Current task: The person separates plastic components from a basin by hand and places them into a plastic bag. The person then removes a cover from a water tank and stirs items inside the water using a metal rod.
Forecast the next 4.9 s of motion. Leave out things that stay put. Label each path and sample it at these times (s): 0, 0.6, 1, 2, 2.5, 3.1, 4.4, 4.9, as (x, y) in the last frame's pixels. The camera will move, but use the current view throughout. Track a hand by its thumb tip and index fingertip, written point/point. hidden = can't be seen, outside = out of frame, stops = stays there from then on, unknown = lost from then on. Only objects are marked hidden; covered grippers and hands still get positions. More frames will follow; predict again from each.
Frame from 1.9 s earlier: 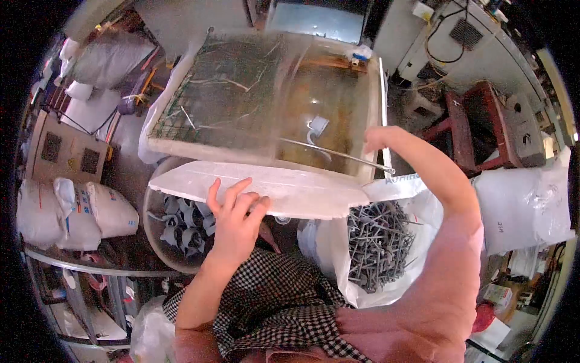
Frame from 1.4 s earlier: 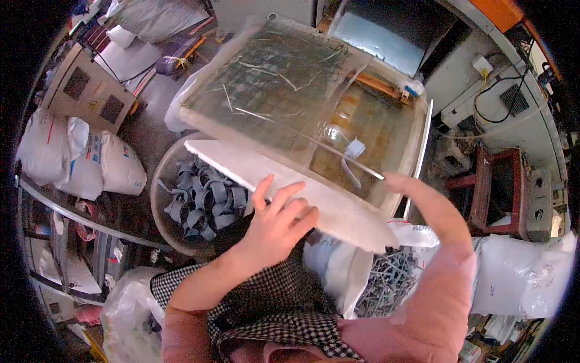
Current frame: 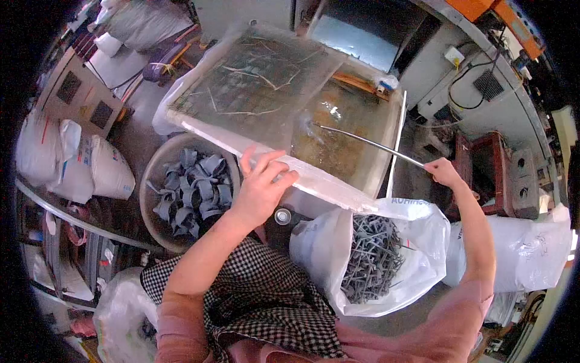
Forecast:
white foam cover board: (276, 168) (276, 170) (277, 167) (301, 137) (296, 133) stops
hooked metal rod: (373, 143) (322, 115) (369, 133) hidden hidden hidden hidden hidden
bunch of gray plastic parts: hidden hidden hidden hidden hidden hidden (171, 190) (183, 165)
left hand: (286, 183)/(292, 179) (286, 185)/(292, 179) (284, 188)/(291, 182) (220, 201)/(209, 176) (181, 239)/(180, 238) (192, 188)/(192, 186) (161, 178)/(163, 178) (182, 158)/(181, 155)
right hand: (426, 169)/(427, 169) (362, 134)/(363, 133) (437, 160)/(438, 161) (379, 167)/(378, 172) (358, 64)/(364, 56) (204, 177)/(206, 172) (208, 185)/(209, 181) (204, 191)/(203, 185)

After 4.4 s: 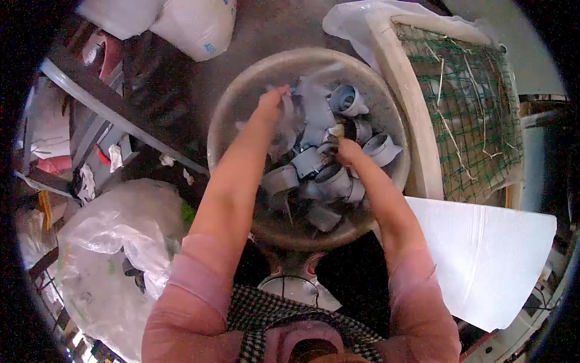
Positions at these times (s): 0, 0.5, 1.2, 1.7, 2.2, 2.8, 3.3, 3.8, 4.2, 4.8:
bunch of gray plastic parts: (286, 118) (338, 108) (166, 190) (301, 247) (291, 280) (294, 235) (305, 184) (315, 166) (307, 185) (313, 136)
left hand: (285, 89)/(287, 90) (346, 99)/(344, 90) (217, 159)/(214, 158) (322, 284)/(318, 228) (333, 317)/(343, 281) (324, 289)/(338, 261) (324, 260)/(334, 225) (323, 241)/(324, 212) (317, 269)/(321, 247) (302, 227)/(307, 212)
right hand: (337, 154)/(340, 147) (330, 162)/(334, 151) (338, 120)/(370, 117) (355, 249)/(309, 212) (372, 309)/(363, 209) (298, 294)/(374, 232) (316, 214)/(363, 163) (416, 181)/(451, 169) (413, 179)/(446, 163) (407, 158)/(419, 149)

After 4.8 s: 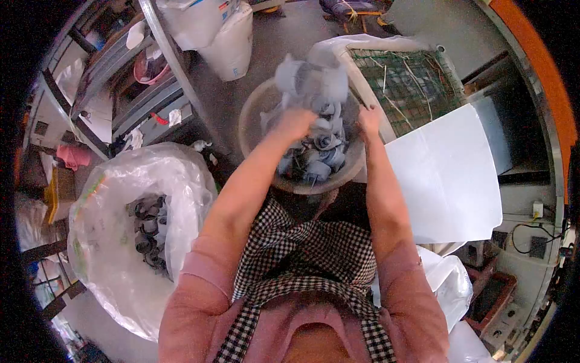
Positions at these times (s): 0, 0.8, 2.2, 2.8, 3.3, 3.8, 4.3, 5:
gray plastic ring with handle: hidden hidden (345, 110) (325, 101) (335, 107) (329, 104) (326, 93) (324, 89)
gray plastic ring with handle: hidden hidden (300, 110) (297, 91) (309, 101) (300, 99) (292, 95) hidden
left hand: (308, 129)/(310, 122) (144, 202)/(130, 190) (311, 121)/(312, 128) (327, 120)/(318, 129) (320, 105)/(331, 112) (321, 108)/(326, 111) (309, 93)/(323, 97) (337, 143)/(323, 137)
right hand: (359, 106)/(367, 104) (295, 148)/(290, 132) (353, 93)/(337, 87) (325, 111)/(333, 95) (335, 120)/(345, 102) (332, 108)/(339, 86) (325, 102)/(335, 79) (316, 105)/(328, 84)

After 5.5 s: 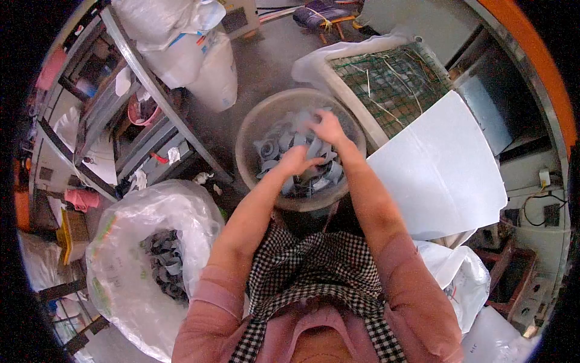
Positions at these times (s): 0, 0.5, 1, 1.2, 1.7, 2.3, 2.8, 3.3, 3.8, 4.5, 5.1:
gray plastic ring with handle: (306, 122) (315, 120) (241, 143) (176, 207) (143, 258) (129, 277) (139, 270) hidden hidden hidden hidden
gray plastic ring with handle: hidden (288, 115) (142, 217) (151, 250) (144, 292) (140, 304) (143, 304) (154, 263) hidden hidden hidden
left hand: (321, 160)/(312, 159) (309, 134)/(307, 145) (159, 222)/(178, 236) (170, 255)/(184, 233) (181, 299)/(160, 269) (184, 320)/(153, 287) (164, 303)/(153, 288) (138, 263)/(132, 272) (231, 152)/(224, 145) (220, 149)/(212, 146) (224, 159)/(212, 157)
right hand: (301, 123)/(313, 114) (318, 110)/(313, 119) (252, 130)/(243, 143) (177, 199)/(180, 206) (141, 252)/(146, 251) (153, 301)/(135, 282) (151, 263)/(152, 259) (260, 151)/(262, 155) (309, 155)/(304, 148) (289, 147)/(280, 141) (292, 173)/(285, 169)

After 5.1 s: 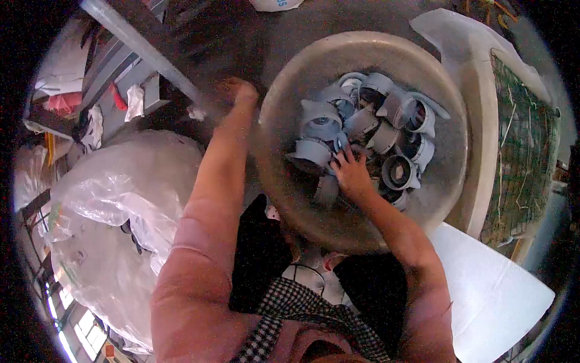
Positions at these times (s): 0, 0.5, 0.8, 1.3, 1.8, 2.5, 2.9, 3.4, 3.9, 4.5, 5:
bunch of gray plastic parts: (312, 155) (314, 156) (320, 169) (339, 158) (418, 188) (463, 297) (463, 311) (452, 271) (452, 310) (428, 360) (465, 315)
left hand: (245, 87)/(227, 80) (259, 104)/(256, 101) (227, 162)/(225, 157) (224, 128)/(220, 122) (219, 135)/(219, 124) (392, 298)/(425, 288) (422, 321)/(413, 294) (416, 300)/(425, 253) (407, 306)/(416, 281) outside/(452, 327) (395, 302)/(410, 285)
right hand: (341, 174)/(333, 160) (343, 176)/(335, 165) (354, 190)/(342, 170) (361, 194)/(359, 171) (416, 197)/(413, 174) (473, 314)/(465, 282) (480, 309)/(442, 293) (468, 287)/(439, 257) (479, 328)/(491, 291) (399, 350)/(433, 338) (391, 361)/(466, 357)

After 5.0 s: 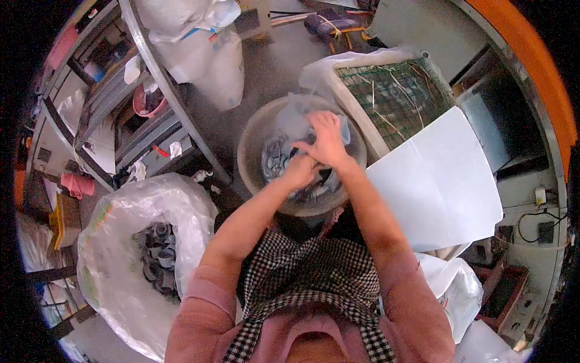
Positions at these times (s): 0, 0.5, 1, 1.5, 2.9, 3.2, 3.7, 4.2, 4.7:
bunch of gray plastic parts: (306, 120) (305, 134) (264, 113) hidden hidden hidden hidden hidden hidden
bunch of gray plastic parts: hidden hidden hidden hidden (282, 128) (279, 128) (293, 129) (280, 135) (266, 132)
gray plastic ring with handle: hidden hidden hidden hidden (326, 143) (323, 143) (324, 141) (302, 139) (315, 109)
left hand: (318, 170)/(317, 158) (313, 177)/(315, 163) (273, 131)/(269, 128) (117, 235)/(103, 234) (285, 131)/(287, 136) (295, 149)/(297, 141) (294, 150)/(298, 141) (288, 135)/(289, 136) (286, 130)/(289, 130)
right hand: (295, 145)/(307, 117) (300, 148)/(313, 130) (332, 116)/(335, 115) (324, 162)/(328, 146) (322, 155)/(320, 146) (321, 146)/(319, 143) (319, 132)/(320, 139) (304, 138)/(299, 140) (319, 103)/(310, 99)

